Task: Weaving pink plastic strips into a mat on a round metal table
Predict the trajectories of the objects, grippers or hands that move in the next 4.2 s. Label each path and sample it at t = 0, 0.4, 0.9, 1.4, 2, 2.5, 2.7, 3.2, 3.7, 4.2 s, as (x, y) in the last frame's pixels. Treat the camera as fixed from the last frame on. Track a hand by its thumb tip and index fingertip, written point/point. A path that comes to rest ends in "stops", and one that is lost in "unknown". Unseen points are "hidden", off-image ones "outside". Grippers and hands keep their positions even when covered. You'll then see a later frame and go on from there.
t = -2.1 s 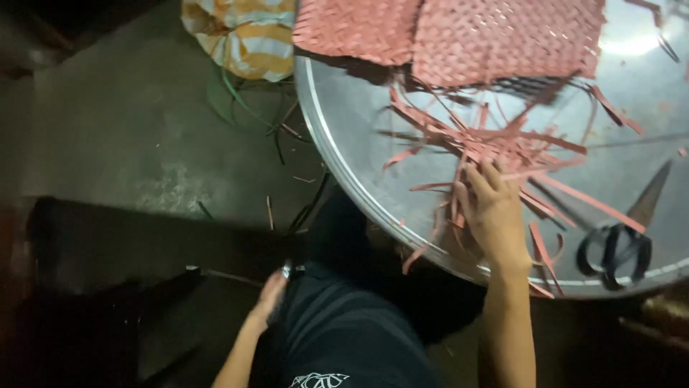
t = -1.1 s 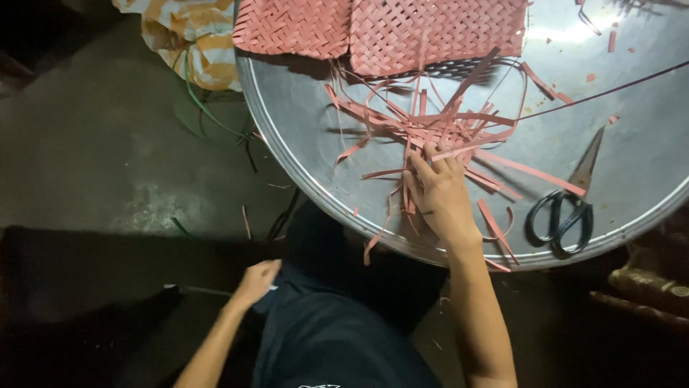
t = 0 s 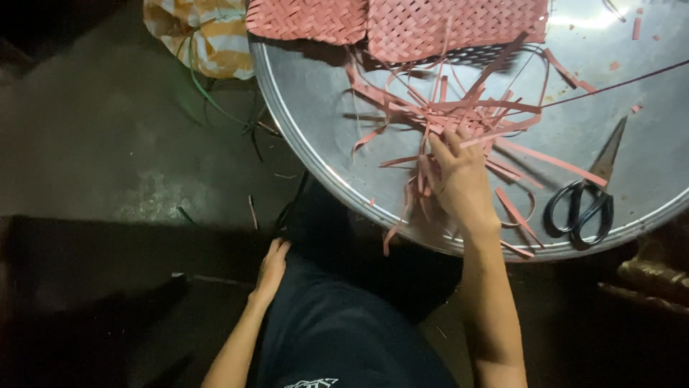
left hand: (288, 259)/(289, 240) (319, 166)/(317, 165) (404, 138)/(404, 136) (458, 99)/(453, 103) (455, 92)/(450, 102) (450, 113)/(449, 108) (437, 131)/(451, 112) (434, 140)/(433, 129) (440, 118)/(436, 115) (446, 103)/(439, 109)
right hand: (422, 158)/(426, 139) (467, 157)/(469, 141) (494, 177)/(502, 166) (488, 154)/(493, 144) (488, 143)/(491, 130) (483, 156)/(496, 138) (477, 149)/(486, 131) (474, 147)/(480, 129) (483, 161)/(492, 125) (490, 132)/(493, 130)

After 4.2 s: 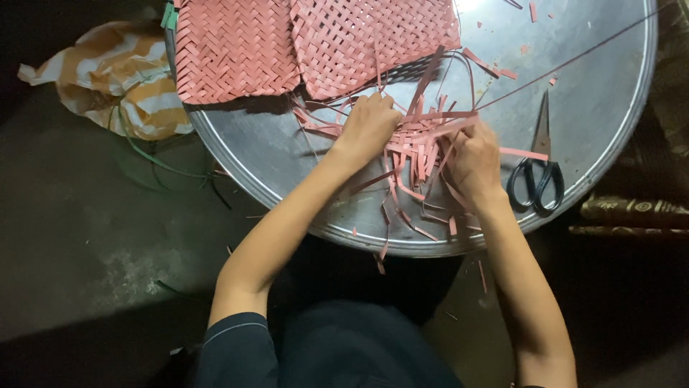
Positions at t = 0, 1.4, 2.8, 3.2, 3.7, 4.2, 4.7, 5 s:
small partly woven pink mat: (415, 138) (413, 138) (412, 137) (413, 136) (411, 138) (401, 138) (397, 135) (396, 135)
left hand: (394, 118)/(389, 125) (382, 123)/(386, 118) (384, 127)/(385, 127) (382, 136)/(380, 126) (390, 118)/(387, 120) (385, 116)/(384, 117) (385, 107)/(381, 108) (392, 109)/(387, 110)
right hand: (441, 136)/(443, 133) (439, 139)/(441, 138) (442, 149)/(445, 139) (442, 146)/(442, 136) (436, 139)/(444, 132) (430, 148)/(406, 130) (421, 143)/(396, 125) (414, 143)/(403, 129)

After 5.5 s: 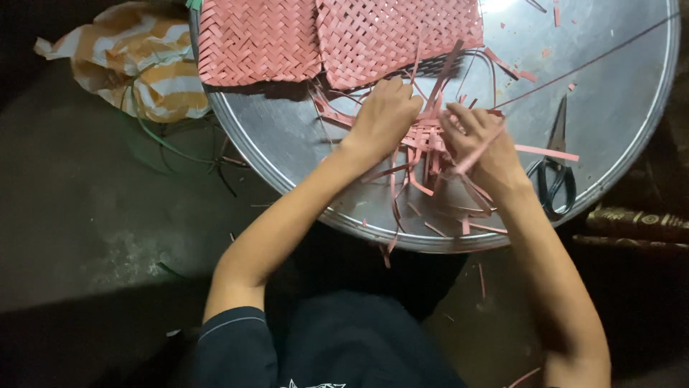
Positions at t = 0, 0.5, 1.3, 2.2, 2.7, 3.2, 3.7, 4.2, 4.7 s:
left hand: (413, 107)/(409, 111) (412, 120)/(409, 125) (415, 115)/(412, 119) (395, 116)/(396, 127) (415, 126)/(412, 117) (412, 152)/(408, 120) (407, 157)/(407, 122) (408, 163)/(426, 115) (411, 149)/(419, 119)
right hand: (436, 154)/(445, 124) (453, 153)/(450, 119) (450, 142)/(443, 123) (459, 149)/(439, 122) (452, 147)/(437, 127) (445, 151)/(437, 125) (436, 153)/(440, 117) (432, 152)/(436, 118) (459, 152)/(457, 122)

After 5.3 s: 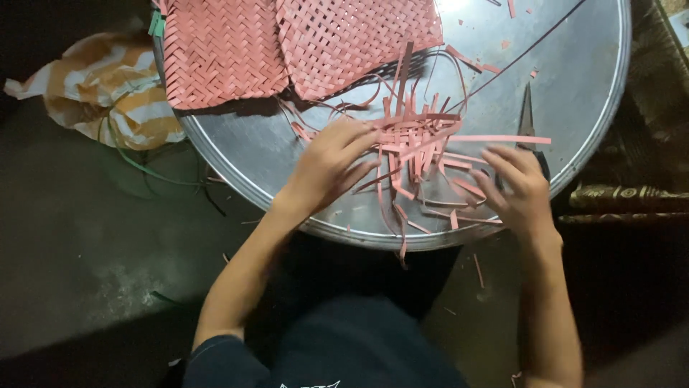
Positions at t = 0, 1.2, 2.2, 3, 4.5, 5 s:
curled pink plastic strip: hidden (329, 167) (329, 167) (303, 155) (367, 291) (389, 283)
left hand: (378, 159)/(381, 137) (284, 252)/(286, 252) (325, 190)/(316, 172) (289, 178)/(289, 177) (314, 332)/(315, 326) (362, 243)/(372, 243)
right hand: (475, 172)/(480, 152) (468, 274)/(472, 265) (476, 272)/(483, 262) (466, 261)/(474, 250) (415, 305)/(434, 286) (418, 290)/(427, 263)

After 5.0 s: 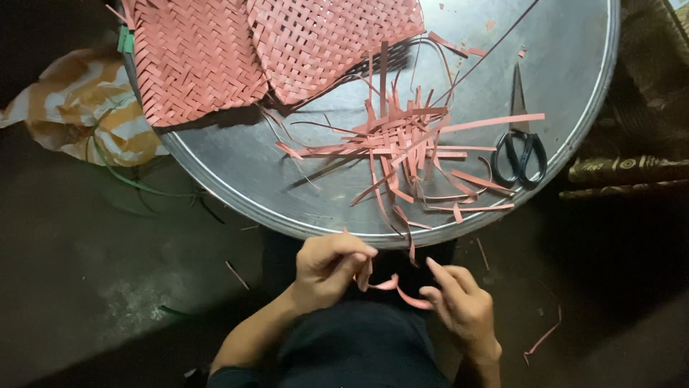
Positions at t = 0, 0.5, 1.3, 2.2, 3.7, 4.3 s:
long pink plastic strip: hidden hidden hidden outside (578, 203) (530, 216)
left hand: (362, 255)/(373, 253) (321, 241)/(327, 236) (331, 198)/(331, 195) (318, 200)/(320, 206) (381, 156)/(384, 147) (379, 134)/(419, 99)
right hand: (425, 289)/(431, 261) (412, 291)/(428, 289) (498, 271)/(512, 247) (463, 9)/outside (573, 257)/(565, 255) (539, 268)/(531, 264)

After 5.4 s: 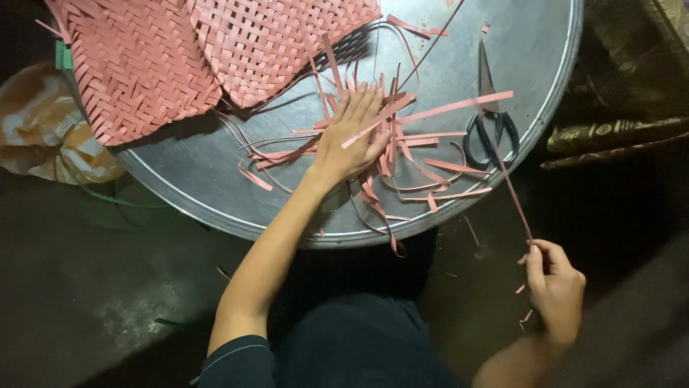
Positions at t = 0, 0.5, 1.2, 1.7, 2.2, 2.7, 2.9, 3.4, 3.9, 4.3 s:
long pink plastic strip: (514, 194) (478, 192) (447, 189) (462, 186) (432, 183) (423, 169) (414, 168) (407, 159) stops
right hand: (535, 249)/(528, 244) (492, 225)/(483, 222) (485, 234)/(459, 225) (479, 211)/(478, 202) (431, 185)/(428, 175) (430, 144)/(424, 117) (422, 144)/(410, 105) (420, 136)/(416, 105) (422, 137)/(414, 110) (424, 135)/(421, 114)

